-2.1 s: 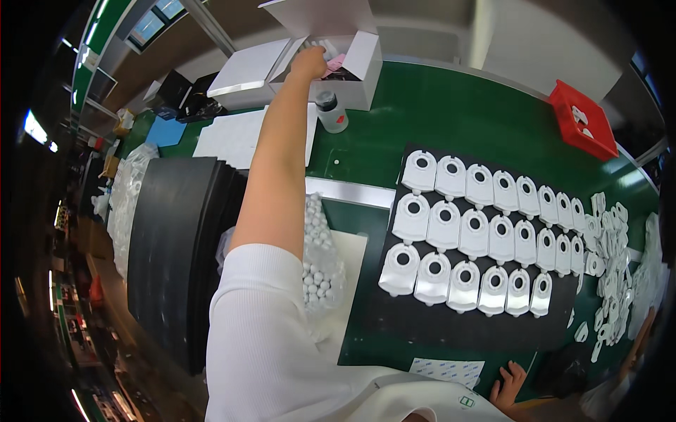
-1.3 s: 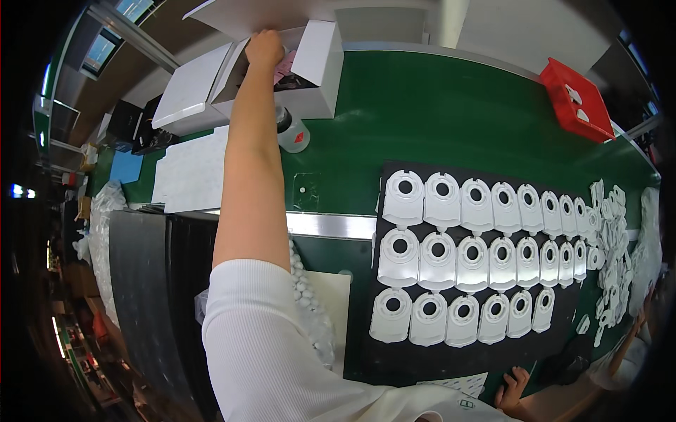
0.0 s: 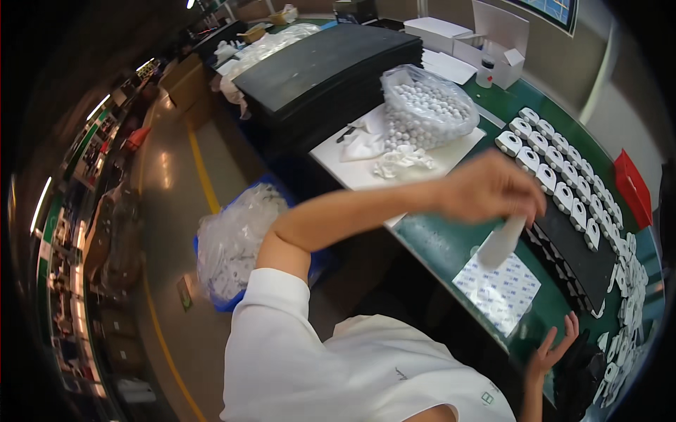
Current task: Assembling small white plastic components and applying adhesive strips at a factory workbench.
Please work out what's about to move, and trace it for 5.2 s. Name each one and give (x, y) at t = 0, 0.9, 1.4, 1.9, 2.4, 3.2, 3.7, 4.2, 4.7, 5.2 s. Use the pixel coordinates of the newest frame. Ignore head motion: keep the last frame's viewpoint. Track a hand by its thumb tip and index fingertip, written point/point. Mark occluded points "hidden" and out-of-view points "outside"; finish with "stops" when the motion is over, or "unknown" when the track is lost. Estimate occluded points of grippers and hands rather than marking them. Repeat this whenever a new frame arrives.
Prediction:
small glue bottle with blue label: (501, 245) (462, 337) (466, 331) (533, 318) (526, 279) (526, 281) (542, 275) (528, 274) (511, 292) (371, 125)
white glue bottle cap: (518, 219) (467, 313) (474, 302) (532, 228) (527, 231) (527, 235) (526, 226) (526, 244) (525, 263) (363, 106)
left hand: (535, 210)/(540, 207) (474, 323)/(478, 319) (483, 311)/(492, 307) (525, 237)/(535, 220) (519, 236)/(523, 224) (520, 241)/(524, 230) (517, 223)/(517, 220) (520, 248)/(521, 241) (516, 268)/(523, 258) (350, 103)/(343, 102)
right hand: (553, 331)/(562, 318) (456, 343)/(461, 326) (469, 336)/(470, 318) (531, 311)/(545, 304) (520, 274)/(531, 274) (520, 274)/(529, 279) (549, 273)/(549, 268) (522, 277)/(535, 269) (534, 282)/(511, 273) (560, 281)/(547, 270)

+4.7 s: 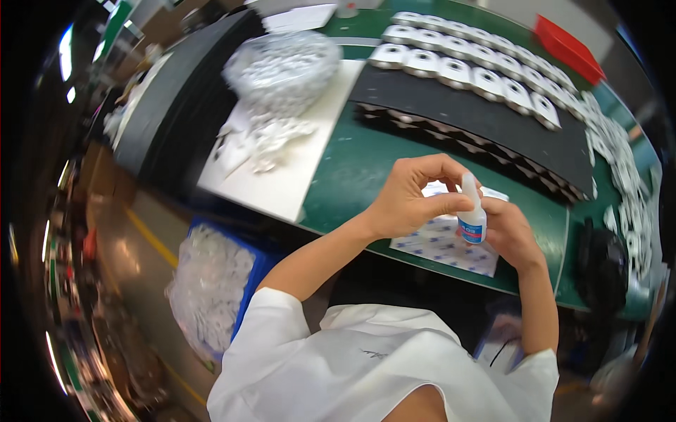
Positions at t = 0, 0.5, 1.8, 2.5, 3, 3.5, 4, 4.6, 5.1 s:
small glue bottle with blue label: (472, 223) (210, 133) hidden (232, 130) stops
white glue bottle cap: (469, 186) (191, 121) (214, 117) stops
handful of small white plastic balls: hidden hidden hidden (254, 52) (455, 160) (450, 158) (441, 150) (449, 164) (458, 163)
white plastic plate with round hole: (609, 219) (609, 219) (609, 219) (607, 219) (642, 196) (513, 204) (470, 190) (491, 186) (522, 175)
small white plastic ball: hidden hidden hidden hidden (490, 145) (482, 133) (470, 122) (483, 138) (495, 169)
left hand: (457, 201)/(461, 184) (203, 117)/(198, 120) (280, 64)/(269, 64) (260, 27)/(270, 24) (470, 128)/(483, 143) (467, 129)/(475, 131) (460, 126)/(465, 107) (471, 139)/(480, 128) (485, 178)/(487, 163)
right hand: (493, 204)/(461, 202) (529, 185)/(505, 177) (513, 196)/(500, 185) (607, 233)/(613, 222) (642, 202)/(636, 192) (523, 215)/(524, 204) (482, 198)/(481, 191) (496, 192)/(494, 180) (522, 181)/(515, 167)

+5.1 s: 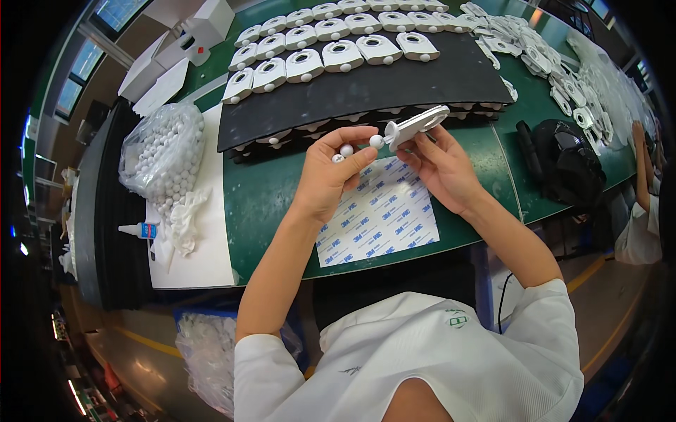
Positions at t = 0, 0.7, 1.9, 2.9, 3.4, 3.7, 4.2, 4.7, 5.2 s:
handful of small white plastic balls: (342, 154) (348, 160) (293, 190) (301, 187) (309, 186) (307, 179) (307, 180) (317, 169) (329, 174)
white plastic plate with round hole: (417, 126) (416, 132) (446, 45) (451, 48) stops
white plastic plate with round hole: hidden hidden hidden (520, 91) (490, 132) (394, 154) (374, 173) (408, 140) (402, 143)
small white plastic ball: (376, 141) (390, 155) hidden (459, 60) stops
small white plastic ball: hidden hidden hidden (313, 162) (329, 154) (324, 141) (328, 142) (345, 154) (364, 166)
left hand: (376, 153)/(374, 135) (394, 169)/(363, 166) (316, 157)/(320, 160) (310, 150)/(321, 159) (327, 156)/(335, 144) (322, 145)/(328, 140) (325, 147)/(328, 135) (341, 158)/(344, 149) (365, 182)/(358, 163)
right hand: (421, 132)/(408, 121) (423, 142)/(413, 123) (399, 62)/(400, 50) (520, 102)/(523, 90) (492, 146)/(494, 127) (409, 167)/(400, 154) (389, 176)/(383, 165) (404, 150)/(393, 139) (403, 149)/(391, 139)

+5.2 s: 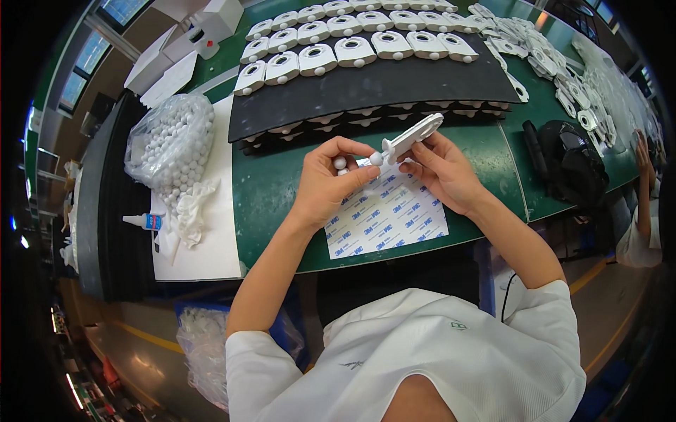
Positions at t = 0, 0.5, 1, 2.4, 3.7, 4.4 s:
handful of small white plastic balls: (341, 166) (350, 175) (325, 175) (312, 171) (344, 161) (330, 174)
white plastic plate with round hole: (412, 138) (404, 147) (494, 29) (509, 54) (477, 53) (477, 53)
white plastic plate with round hole: (518, 89) (518, 89) (518, 89) (518, 89) (544, 77) (482, 156)
small white plastic ball: (376, 158) (380, 176) hidden hidden hidden hidden
left hand: (377, 174)/(370, 156) (382, 189)/(365, 174) (339, 144)/(336, 154) (316, 136)/(327, 139) (343, 124)/(355, 137) (337, 126)/(349, 126)
right hand: (415, 143)/(402, 134) (409, 156)/(398, 143) (494, 32)/(493, 21) (497, 38)/(495, 32) (546, 84)/(546, 70) (489, 143)/(489, 132)

